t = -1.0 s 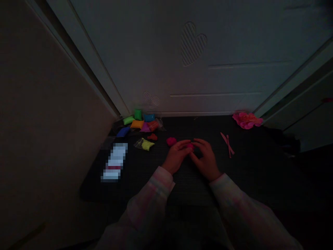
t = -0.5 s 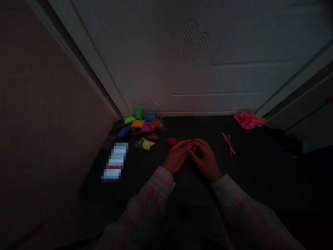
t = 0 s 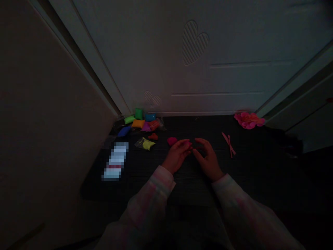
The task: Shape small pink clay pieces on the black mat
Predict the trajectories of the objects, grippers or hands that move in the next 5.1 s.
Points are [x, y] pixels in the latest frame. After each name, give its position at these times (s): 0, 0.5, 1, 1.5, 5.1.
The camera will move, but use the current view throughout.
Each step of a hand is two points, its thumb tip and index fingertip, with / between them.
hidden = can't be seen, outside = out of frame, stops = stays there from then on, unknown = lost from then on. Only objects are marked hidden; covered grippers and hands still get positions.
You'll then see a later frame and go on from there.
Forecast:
left hand: [189, 144]/[188, 141] [188, 144]/[189, 141] [186, 142]/[187, 141] [188, 143]/[188, 140] [177, 138]/[190, 134]
right hand: [194, 150]/[194, 141] [195, 150]/[194, 141] [194, 150]/[194, 142] [194, 150]/[194, 142] [171, 147]/[171, 129]

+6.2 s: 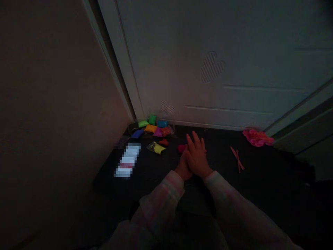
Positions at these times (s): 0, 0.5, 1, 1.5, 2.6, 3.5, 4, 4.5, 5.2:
small pink clay ball: hidden hidden hidden [191, 159] [200, 151] [202, 148] stops
left hand: [188, 146]/[201, 144] [189, 147]/[201, 145] [198, 151]/[199, 154] [191, 146]/[194, 150] [201, 156]/[200, 159] [202, 158]/[202, 160] [203, 157]/[202, 160] [203, 157]/[202, 160] [185, 155]/[187, 145]
right hand: [184, 152]/[185, 136] [184, 149]/[185, 135] [198, 150]/[198, 142] [190, 164]/[187, 156] [199, 154]/[198, 146] [201, 152]/[200, 146] [200, 152]/[199, 146] [199, 153]/[199, 146] [205, 150]/[205, 145]

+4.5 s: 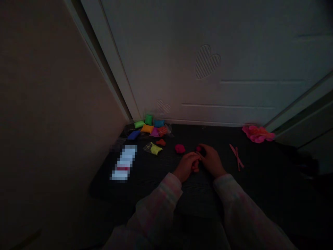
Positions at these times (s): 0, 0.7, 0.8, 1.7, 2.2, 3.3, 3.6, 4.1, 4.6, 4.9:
large pink clay lump: [180, 149] [181, 150] [182, 150] [189, 157] [183, 151] [178, 148] hidden hidden hidden hidden
small pink clay piece: hidden hidden hidden hidden [194, 158] [204, 154] [200, 152] [189, 160] [192, 158] [191, 162]
left hand: [200, 156]/[200, 160] [183, 155]/[185, 144] [184, 154]/[184, 145] [189, 161]/[192, 153] [184, 154]/[186, 147] [185, 153]/[186, 154] [181, 152]/[183, 143] [178, 150]/[182, 144] [181, 150]/[182, 142] [182, 149]/[182, 143]
right hand: [197, 152]/[197, 145] [203, 149]/[203, 144] [202, 151]/[201, 146] [190, 158]/[190, 157] [192, 157]/[193, 157] [204, 153]/[204, 152] [202, 153]/[200, 151] [193, 161]/[189, 158] stops

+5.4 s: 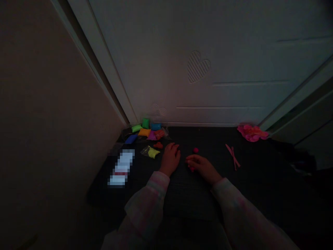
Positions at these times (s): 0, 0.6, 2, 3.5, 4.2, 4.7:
right hand: [186, 162]/[186, 160] [188, 162]/[186, 161] [192, 154]/[193, 162] [186, 163]/[189, 165] [187, 162]/[186, 162] [184, 167]/[187, 166]

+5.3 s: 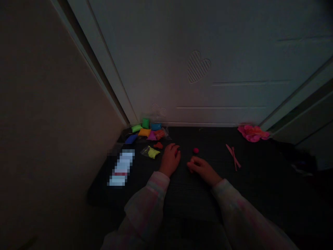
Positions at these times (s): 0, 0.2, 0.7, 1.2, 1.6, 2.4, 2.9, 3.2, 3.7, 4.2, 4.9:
right hand: [187, 162]/[192, 169] [187, 161]/[187, 163] [186, 163]/[185, 166] [190, 157]/[189, 169] [186, 164]/[183, 161] [187, 164]/[182, 161] [185, 164]/[185, 166] [184, 170]/[188, 166] [185, 167]/[185, 166] [185, 166]/[187, 167] [184, 170]/[188, 167]

